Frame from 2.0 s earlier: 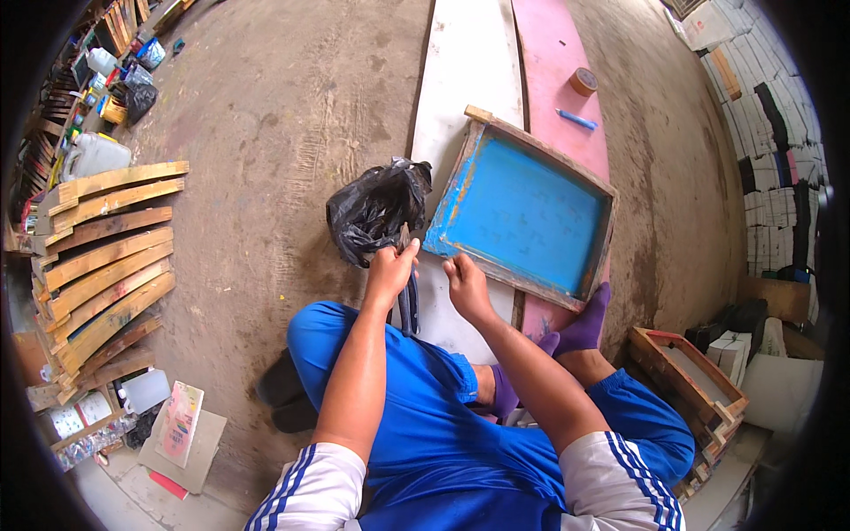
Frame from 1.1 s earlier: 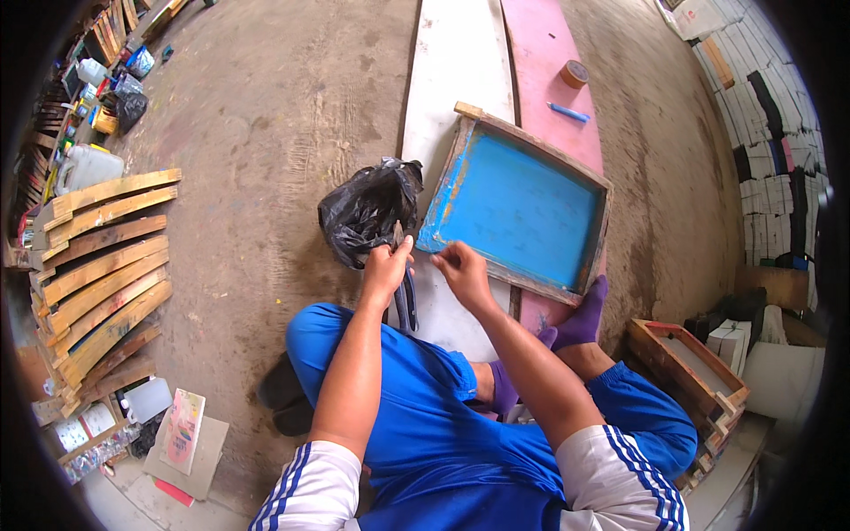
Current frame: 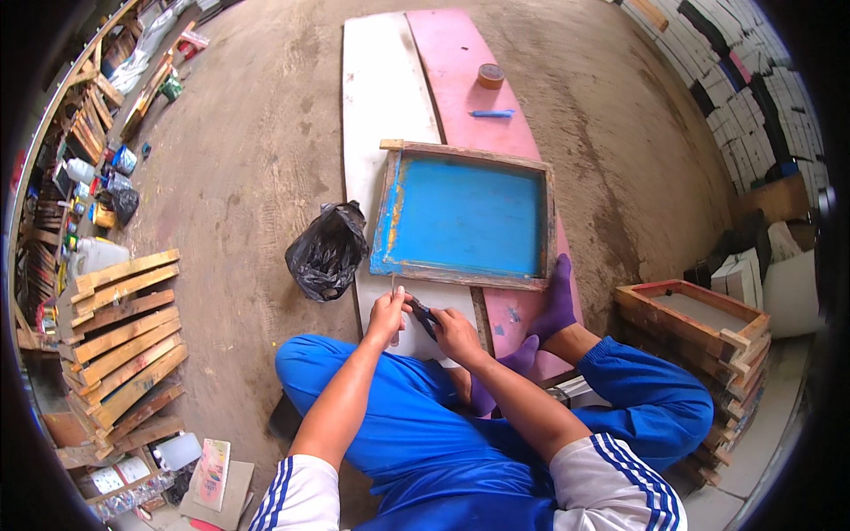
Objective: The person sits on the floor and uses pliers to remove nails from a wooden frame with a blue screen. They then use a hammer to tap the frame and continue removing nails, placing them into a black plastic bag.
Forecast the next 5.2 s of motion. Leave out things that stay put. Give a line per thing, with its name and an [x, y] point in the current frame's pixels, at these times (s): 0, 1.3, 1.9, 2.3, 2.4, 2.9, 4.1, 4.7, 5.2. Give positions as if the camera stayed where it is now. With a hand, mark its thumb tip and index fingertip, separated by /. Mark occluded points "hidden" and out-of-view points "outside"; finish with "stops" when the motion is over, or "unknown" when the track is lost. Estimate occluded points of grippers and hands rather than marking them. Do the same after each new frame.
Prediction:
red-handled screwdriver: hidden [476, 311] [479, 310] [481, 312] [481, 312] [479, 309] [455, 341] stops
left hand: [399, 286]/[407, 300] [466, 281]/[461, 279] [470, 285]/[467, 276] [467, 283]/[471, 277] [466, 282]/[470, 277] [467, 274]/[465, 274] [456, 280]/[453, 273] [452, 269]/[446, 270] [407, 281]/[360, 255]
right hand: [433, 324]/[433, 308] [468, 322]/[470, 325] [471, 317]/[475, 316] [473, 320]/[477, 318] [473, 320]/[477, 319] [472, 320]/[475, 317] [466, 283]/[472, 272] [469, 273]/[472, 273] [453, 285]/[464, 281]

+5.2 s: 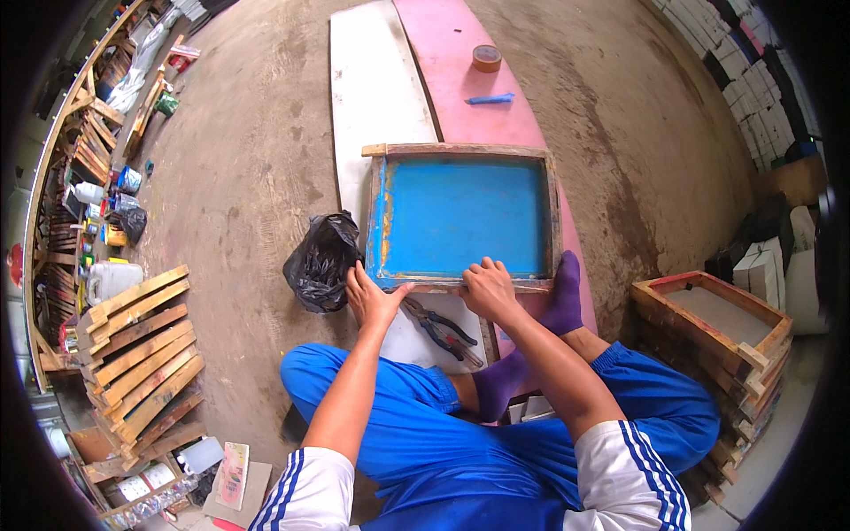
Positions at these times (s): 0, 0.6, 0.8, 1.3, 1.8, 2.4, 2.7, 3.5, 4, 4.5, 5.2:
paint-stained strip of tape: hidden [396, 284] [396, 279] [380, 281] [397, 235] [478, 270] [480, 273] [545, 247] [550, 265] [592, 185] [550, 263]
left hand: [412, 284]/[363, 260] [404, 284]/[370, 265] [407, 282]/[371, 264] [413, 283]/[372, 263] [430, 286]/[384, 256] [471, 282]/[454, 260] [471, 285]/[455, 264] [475, 280]/[460, 260] [517, 293]/[513, 270] [525, 296]/[525, 280] [526, 293]/[523, 279]
right hand: [459, 288]/[471, 283] [403, 289]/[416, 290] [395, 280]/[408, 285] [376, 276]/[391, 282] [422, 256]/[429, 255] [491, 285]/[496, 277] [505, 277]/[508, 277] [560, 258]/[558, 264] [553, 279]/[561, 285] [591, 196]/[590, 206] [554, 271]/[565, 273]

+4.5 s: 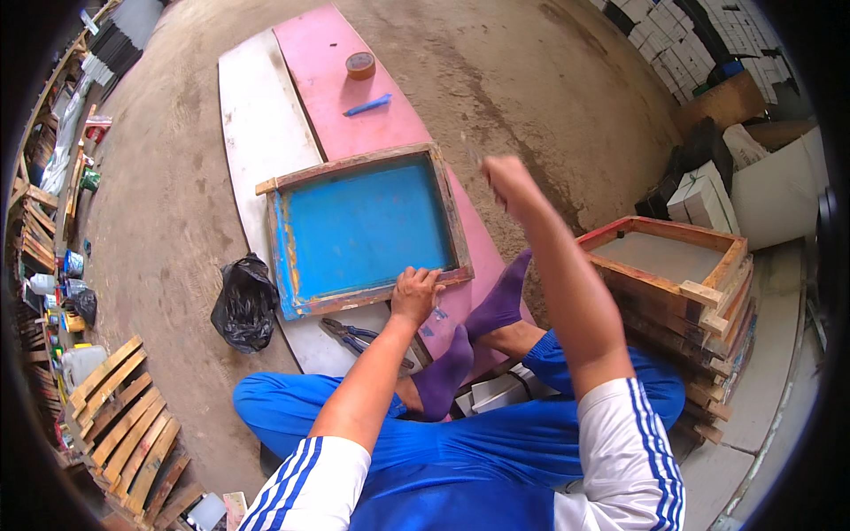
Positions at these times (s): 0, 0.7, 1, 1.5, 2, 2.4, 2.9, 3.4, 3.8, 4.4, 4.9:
paint-stained strip of tape: [478, 162] [460, 249] [452, 249] [452, 250] [450, 246] [459, 197] [460, 194] [464, 73] [443, 173] [437, 148] [378, 109]
left hand: [443, 288]/[439, 272] [443, 284]/[438, 271] [449, 284]/[443, 272] [451, 286]/[446, 273] [452, 285]/[446, 271] [450, 285]/[446, 271] [465, 271]/[463, 246] [464, 273]/[466, 253] [462, 277]/[465, 255] [469, 234]/[461, 205] [471, 241]/[466, 212]
right hand: [479, 173]/[481, 184] [466, 256]/[480, 255] [464, 262]/[470, 259] [461, 258]/[469, 261] [463, 259]/[469, 261] [461, 211]/[461, 221] [458, 203]/[454, 212] [450, 99]/[457, 99] [426, 178]/[458, 176] [441, 148]/[437, 154] [393, 117]/[394, 112]

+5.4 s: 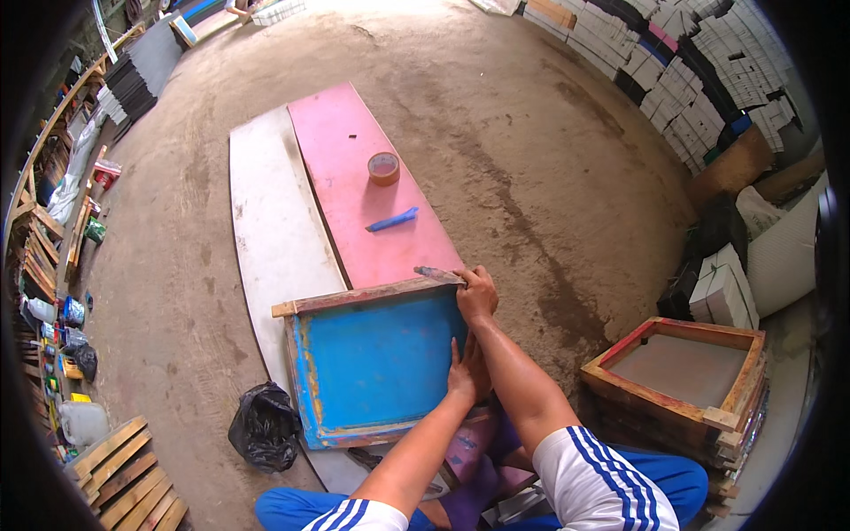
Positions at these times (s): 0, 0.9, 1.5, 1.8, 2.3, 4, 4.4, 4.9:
paint-stained strip of tape: [442, 276] [469, 290] [436, 297] [442, 298] [435, 323] [333, 344] [355, 294] [316, 300]
left hand: [493, 370]/[489, 335] [498, 361]/[490, 331] [498, 361]/[490, 333] [499, 361]/[490, 332] [498, 363]/[488, 336] [326, 384]/[301, 362] [322, 370]/[299, 349] [322, 368]/[300, 348]
right hand: [462, 282]/[458, 271] [467, 281]/[462, 273] [463, 284]/[463, 277] [465, 282]/[464, 275] [453, 317]/[454, 311] [345, 338]/[354, 337] [332, 287]/[334, 304] [330, 318]/[338, 309]

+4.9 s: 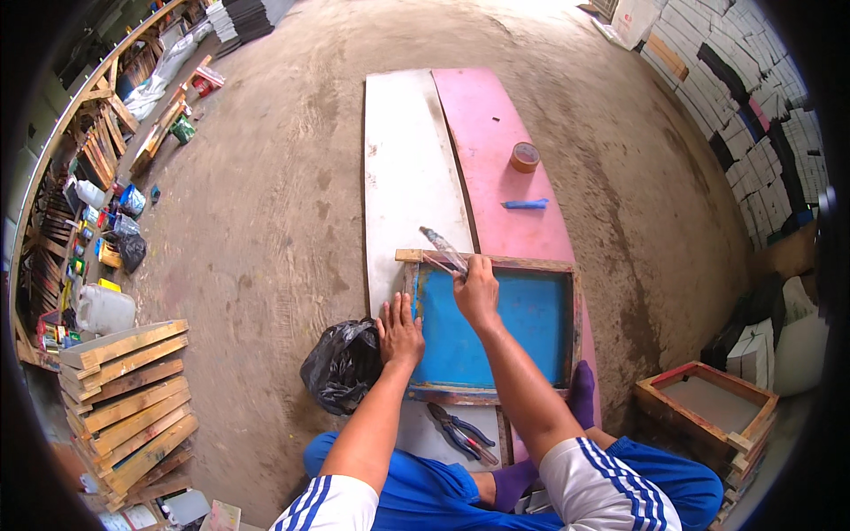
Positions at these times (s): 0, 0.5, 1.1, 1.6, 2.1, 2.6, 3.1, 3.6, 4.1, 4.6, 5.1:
paint-stained strip of tape: [446, 252] [422, 275] [449, 327] [362, 362] [359, 372] [362, 364] [355, 343] [348, 358] stops
left hand: [418, 320]/[404, 295] [418, 322]/[403, 296] [414, 317]/[402, 301] [362, 363]/[390, 359] [345, 353]/[363, 367] [337, 355]/[355, 356] [317, 366]/[338, 357] [310, 369]/[337, 364] [393, 358]/[402, 368] [447, 387]/[440, 388] [432, 382]/[435, 387]
right hand: [454, 273]/[465, 267] [428, 266]/[435, 272] [457, 306]/[454, 330] [375, 386]/[382, 382] [370, 397]/[369, 392] [365, 390]/[361, 370] [366, 351]/[365, 343] [358, 358]/[350, 340] [458, 440]/[470, 421] [464, 437]/[469, 429] [460, 428]/[460, 428]

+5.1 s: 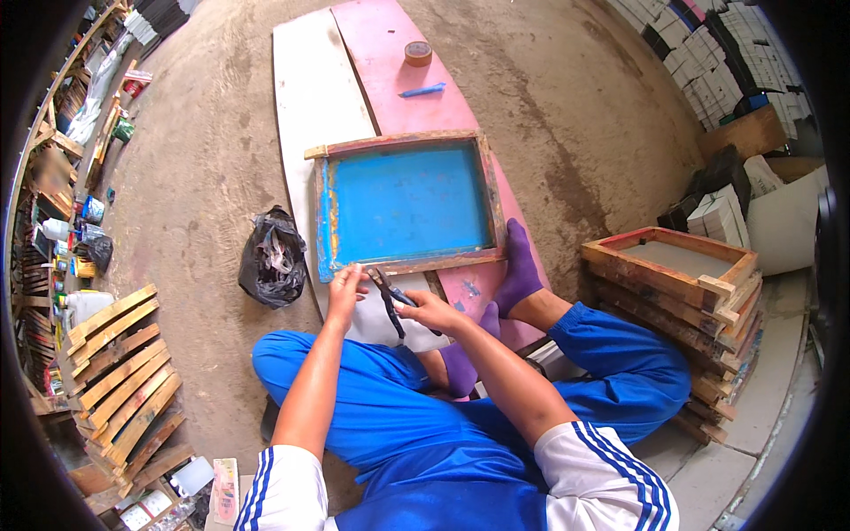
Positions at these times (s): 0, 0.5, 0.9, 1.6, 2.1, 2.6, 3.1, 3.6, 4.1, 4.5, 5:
dark-handled pliers: [392, 297] [416, 290] [462, 296] [461, 285] [463, 286] [459, 291] [389, 294] [376, 297] [370, 302] [376, 305] [376, 305]
left hand: [358, 265]/[366, 272] [397, 249]/[414, 262] [432, 273]/[426, 263] [438, 293]/[431, 265] [439, 292]/[432, 266] [435, 286]/[429, 265] [360, 261]/[360, 263] [269, 261]/[275, 273] [317, 228]/[316, 222] [322, 220]/[325, 213] [325, 218]/[325, 214]
right hand: [393, 306]/[399, 310] [415, 304]/[406, 295] [452, 302]/[450, 302] [460, 300]/[468, 283] [460, 298]/[468, 295] [448, 295]/[452, 304] [379, 297]/[381, 305] [374, 310]/[383, 302] [368, 296]/[377, 282] [321, 188]/[337, 192] [326, 189]/[335, 190]

